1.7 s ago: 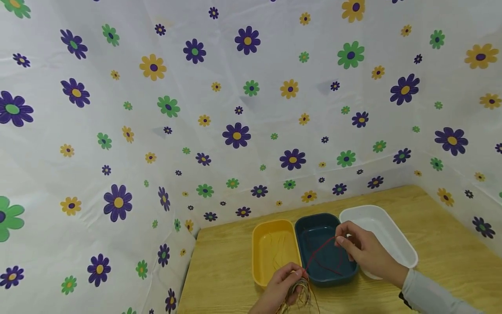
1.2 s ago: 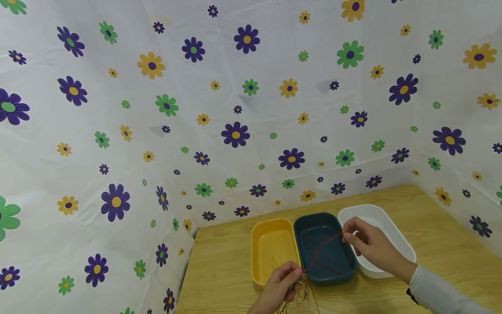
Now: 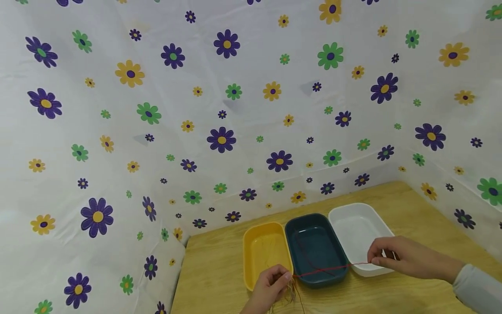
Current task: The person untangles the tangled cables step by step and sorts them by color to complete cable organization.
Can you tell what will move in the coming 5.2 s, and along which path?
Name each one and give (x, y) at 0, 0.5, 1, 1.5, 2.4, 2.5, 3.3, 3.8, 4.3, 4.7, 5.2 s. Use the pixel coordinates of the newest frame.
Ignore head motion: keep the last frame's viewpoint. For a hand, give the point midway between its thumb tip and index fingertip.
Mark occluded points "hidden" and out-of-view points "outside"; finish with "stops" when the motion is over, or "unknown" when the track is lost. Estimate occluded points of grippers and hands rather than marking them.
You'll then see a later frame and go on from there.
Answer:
bundle of tangled colored wires: (289, 294) (287, 299) (290, 299) (292, 297) (280, 297) (281, 298) (280, 301) (278, 301) (279, 301) (279, 299) (283, 290)
red wire: (329, 269) (333, 277) (335, 272) (336, 272) (328, 240) (326, 236) (308, 249) (310, 260) (309, 261) (306, 260) hidden
left hand: (282, 269) (286, 276) (286, 274) (286, 270) (275, 272) (275, 273) (272, 278) (271, 279) (272, 278) (275, 273) (278, 264)
right hand: (357, 254) (361, 260) (362, 258) (360, 267) (348, 252) (344, 252) (315, 253) (315, 256) (314, 258) (301, 257) (285, 270)

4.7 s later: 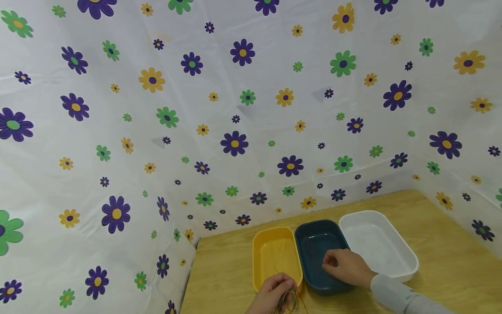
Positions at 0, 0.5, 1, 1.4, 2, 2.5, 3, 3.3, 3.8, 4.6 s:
bundle of tangled colored wires: (288, 301) (292, 292) (295, 296) (296, 299) (298, 303) (297, 306) (296, 302) stops
white wire: hidden hidden hidden hidden hidden hidden hidden hidden (305, 279) (313, 263)
left hand: (284, 275) (288, 266) (295, 269) (298, 269) (299, 271) (299, 278) (297, 274) stops
right hand: (311, 261) (294, 272) (295, 276) (297, 279) (298, 282) (297, 287) (296, 282) (295, 280) (297, 269) (303, 255)

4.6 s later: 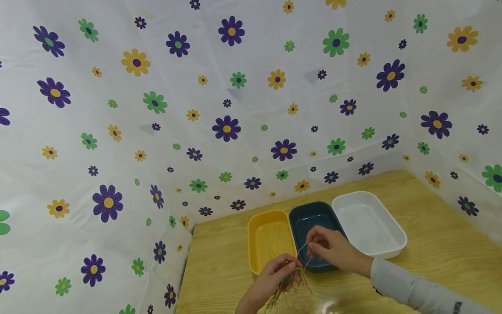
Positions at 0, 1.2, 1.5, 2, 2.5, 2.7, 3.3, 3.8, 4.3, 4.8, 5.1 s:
white wire: (306, 245) (312, 260) (314, 268) (314, 264) (320, 271) (320, 264) (328, 267) (329, 267) (331, 266) (335, 261) (343, 245)
left hand: (288, 258) (281, 257) (284, 260) (283, 262) (286, 265) (286, 265) (289, 267) (290, 268) (291, 269) (286, 263) (286, 264)
right hand: (296, 238) (316, 252) (320, 262) (324, 255) (332, 260) (333, 257) (346, 256) (346, 254) (347, 254) (359, 250) (370, 240)

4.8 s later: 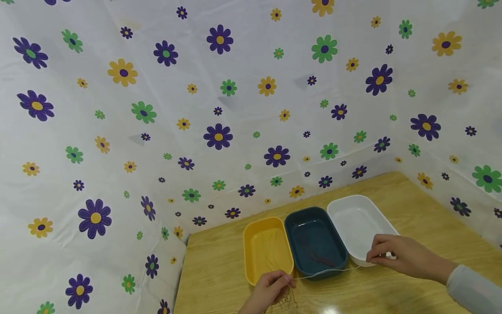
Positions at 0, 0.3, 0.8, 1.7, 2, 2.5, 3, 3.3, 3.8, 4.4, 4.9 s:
bundle of tangled colored wires: (285, 297) (285, 295) (281, 295) (282, 298) (282, 296) (284, 297) (287, 293) (285, 289) (287, 279) (295, 284) (299, 288)
white wire: (331, 270) (339, 253) (373, 223) (366, 226) (361, 227) (366, 227) stops
left hand: (282, 272) (282, 273) (278, 272) (278, 274) (277, 272) (279, 273) (286, 270) (283, 256) (283, 251) (292, 257) (296, 261)
right hand: (355, 256) (366, 245) (381, 230) (368, 234) (360, 236) (360, 234) (329, 252) (305, 262) (284, 264) (293, 270) (298, 274)

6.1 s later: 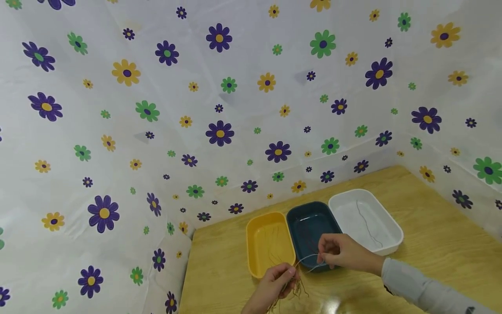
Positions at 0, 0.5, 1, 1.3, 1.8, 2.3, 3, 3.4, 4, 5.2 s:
bundle of tangled colored wires: (289, 285) (291, 282) (288, 283) (288, 283) (287, 285) (286, 284) (291, 296) (291, 289) (292, 285) (289, 288)
white wire: (311, 256) (310, 265) (309, 266) (310, 260) (315, 250) (319, 253) (328, 268) (327, 261) (325, 248) (363, 214)
left hand: (286, 265) (286, 264) (282, 265) (281, 264) (281, 267) (280, 266) (286, 277) (284, 269) (285, 265) (281, 267)
right hand: (309, 249) (309, 256) (314, 258) (312, 255) (323, 249) (333, 249) (345, 250) (346, 250) (346, 244) (370, 219)

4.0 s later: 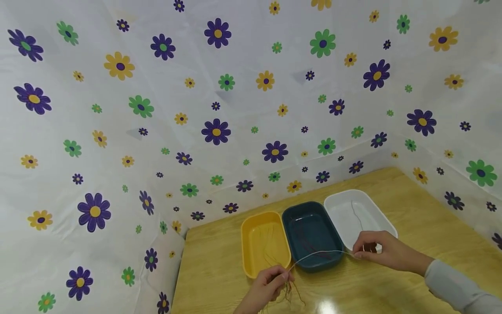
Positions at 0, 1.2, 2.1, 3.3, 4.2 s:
bundle of tangled colored wires: (286, 288) (283, 291) (282, 290) (289, 289) (292, 274)
white wire: (322, 252) (359, 217) (357, 216) (367, 219) (367, 219)
left hand: (280, 267) (275, 269) (273, 269) (281, 266) (292, 264)
right hand: (341, 248) (365, 222) (360, 228) (316, 252) (291, 267)

